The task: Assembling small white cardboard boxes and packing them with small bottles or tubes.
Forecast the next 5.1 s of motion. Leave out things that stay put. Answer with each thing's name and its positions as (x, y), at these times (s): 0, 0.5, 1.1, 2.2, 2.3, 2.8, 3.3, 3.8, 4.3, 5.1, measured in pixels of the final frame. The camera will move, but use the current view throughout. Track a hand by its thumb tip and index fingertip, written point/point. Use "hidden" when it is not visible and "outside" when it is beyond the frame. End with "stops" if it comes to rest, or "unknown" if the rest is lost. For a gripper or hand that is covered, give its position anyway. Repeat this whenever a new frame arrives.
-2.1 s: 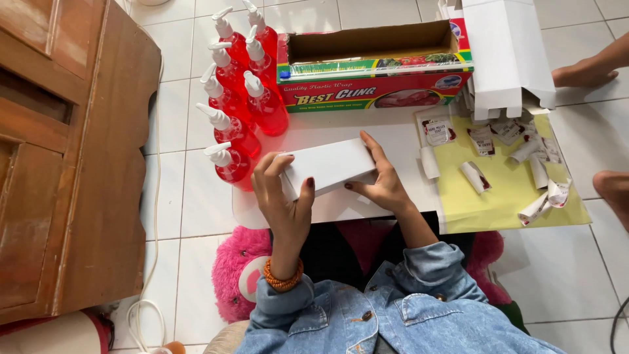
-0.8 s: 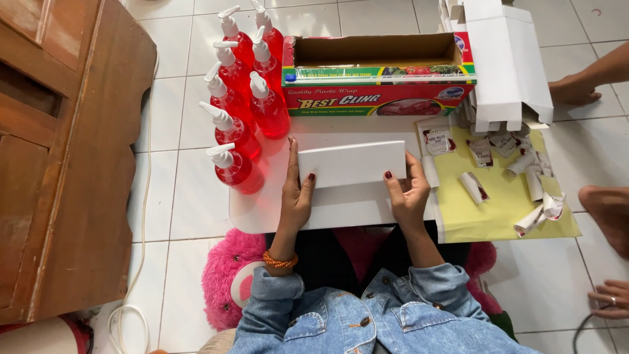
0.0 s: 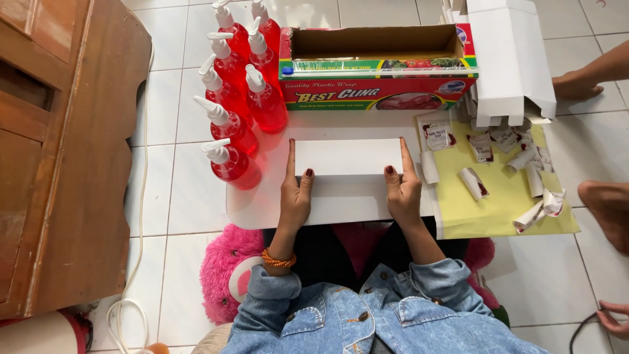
left hand: (309, 168)/(291, 140) (312, 172)/(292, 150) (335, 172)/(306, 141) (428, 202)/(391, 132) (426, 204)/(400, 135) (327, 161)/(281, 132) (316, 171)/(309, 148) (406, 209)/(362, 140) (377, 197)/(341, 139) (431, 204)/(400, 140)
right hand: (390, 167)/(402, 145) (387, 168)/(404, 150) (391, 165)/(399, 143) (400, 162)/(400, 144) (402, 161)/(400, 143) (402, 168)/(398, 143) (407, 163)/(411, 144) (406, 166)/(402, 141) (405, 167)/(400, 142) (405, 160)/(397, 141)

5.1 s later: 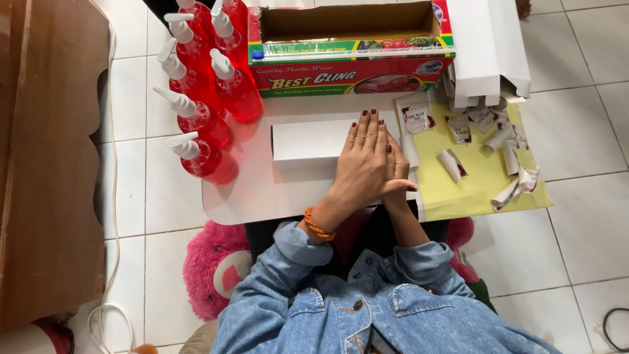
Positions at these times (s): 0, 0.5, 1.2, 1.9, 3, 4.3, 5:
left hand: (415, 189)/(381, 125) (303, 150)/(256, 119) (318, 168)/(274, 134) (413, 188)/(372, 123) (302, 161)/(273, 133) (319, 168)/(298, 112) (323, 151)/(328, 147)
right hand: (387, 145)/(379, 126) (388, 152)/(381, 130) (387, 147)/(388, 130) (389, 145)/(383, 126) (388, 150)/(387, 125) (334, 180)/(343, 159) (344, 150)/(339, 142)

